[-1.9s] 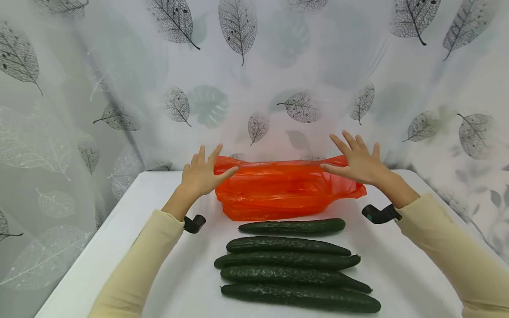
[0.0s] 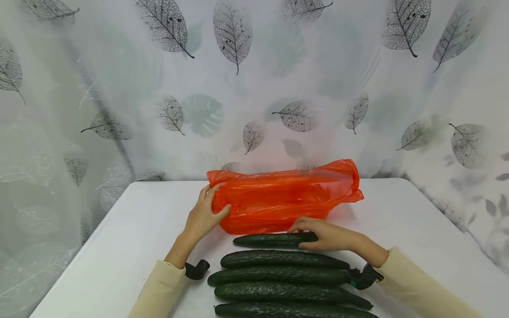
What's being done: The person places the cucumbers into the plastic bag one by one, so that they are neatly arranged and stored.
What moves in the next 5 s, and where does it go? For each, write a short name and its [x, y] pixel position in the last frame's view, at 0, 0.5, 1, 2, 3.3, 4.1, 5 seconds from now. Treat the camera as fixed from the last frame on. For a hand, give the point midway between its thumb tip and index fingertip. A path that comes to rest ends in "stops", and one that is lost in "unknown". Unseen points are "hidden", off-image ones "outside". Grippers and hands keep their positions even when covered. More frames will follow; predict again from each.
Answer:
short dark green cucumber: [288, 240] [285, 238] [286, 237] [281, 225] [280, 196] [274, 191] [277, 202]
right hand: [296, 241] [292, 242] [292, 240] [291, 228] [290, 198] [281, 193] [283, 203]

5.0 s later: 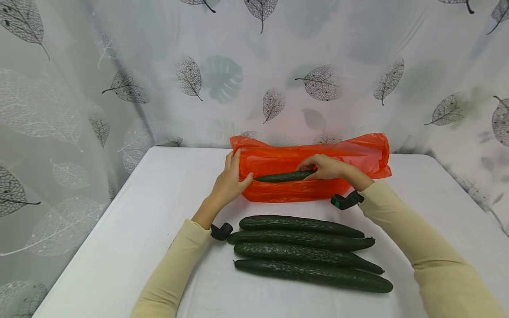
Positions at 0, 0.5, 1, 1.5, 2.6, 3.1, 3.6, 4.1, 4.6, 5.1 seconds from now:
right hand: [302, 177] [303, 182] [303, 185] [303, 182] [298, 184] [292, 207] [290, 217] [292, 223] [296, 225] [298, 224]

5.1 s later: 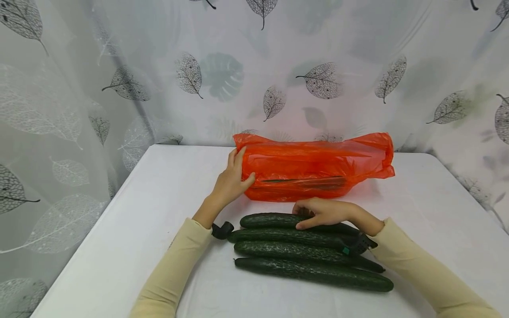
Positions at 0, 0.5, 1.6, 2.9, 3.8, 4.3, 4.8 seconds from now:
curved dark green cucumber: [302, 221] [304, 219] [310, 199] [308, 167] [302, 164] [300, 168] [300, 169]
right hand: [298, 223] [299, 220] [312, 202] [310, 169] [299, 165] [297, 168] [297, 169]

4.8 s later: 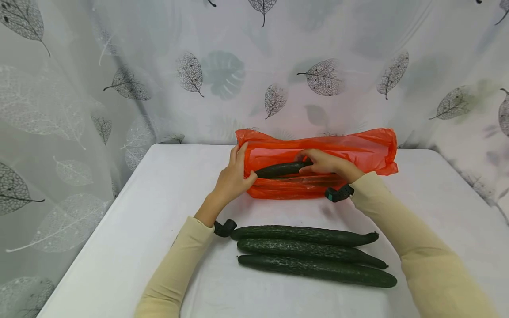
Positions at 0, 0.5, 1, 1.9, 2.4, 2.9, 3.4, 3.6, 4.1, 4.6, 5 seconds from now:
right hand: [299, 167] [299, 167] [299, 165] [297, 162] [301, 157] [299, 172] [297, 201] [297, 211] [296, 230] [298, 235] [297, 235]

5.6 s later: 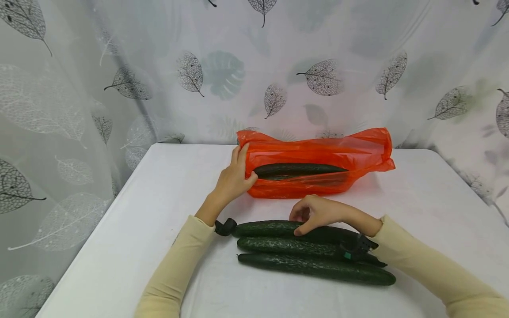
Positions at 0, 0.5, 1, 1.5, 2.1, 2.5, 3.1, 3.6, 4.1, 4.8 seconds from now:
long dark green cucumber: [305, 230] [308, 226] [312, 220] [320, 210] [328, 190] [334, 174] [334, 164] [324, 159] [316, 158] [313, 159]
right hand: [296, 231] [299, 226] [302, 221] [309, 211] [318, 190] [327, 174] [322, 162] [311, 158] [305, 157] [303, 157]

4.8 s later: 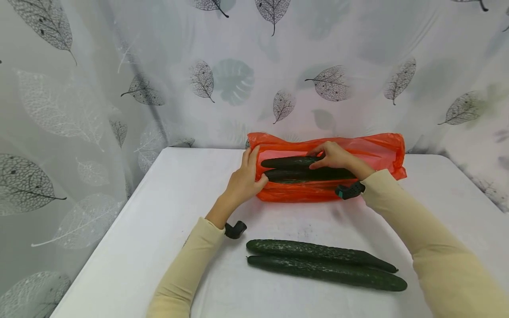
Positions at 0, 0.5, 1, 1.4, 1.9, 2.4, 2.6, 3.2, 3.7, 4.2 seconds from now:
right hand: [311, 161] [309, 160] [307, 161] [309, 162] [307, 163] [307, 163] [307, 162] [310, 164] [309, 173] [310, 202]

